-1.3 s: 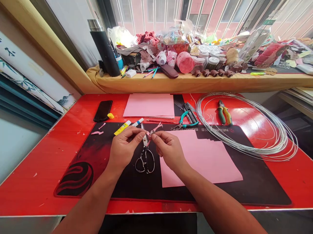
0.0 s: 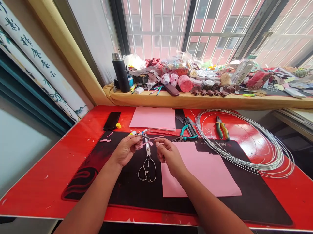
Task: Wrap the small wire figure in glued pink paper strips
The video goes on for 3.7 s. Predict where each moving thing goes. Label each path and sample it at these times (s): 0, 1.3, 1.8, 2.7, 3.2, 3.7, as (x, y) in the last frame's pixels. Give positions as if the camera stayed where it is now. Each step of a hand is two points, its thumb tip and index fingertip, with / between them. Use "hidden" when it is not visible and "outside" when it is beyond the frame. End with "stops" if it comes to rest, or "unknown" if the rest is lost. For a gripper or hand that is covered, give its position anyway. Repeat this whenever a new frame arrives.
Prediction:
small wire figure with pink paper strip: (146, 138) (146, 138) (145, 140) (148, 146) (150, 146) (151, 145)
left hand: (144, 137)/(139, 142) (144, 137)/(145, 138) (142, 139)/(141, 142) (147, 146)/(146, 149) (149, 143)/(148, 149) (151, 152)/(150, 145)

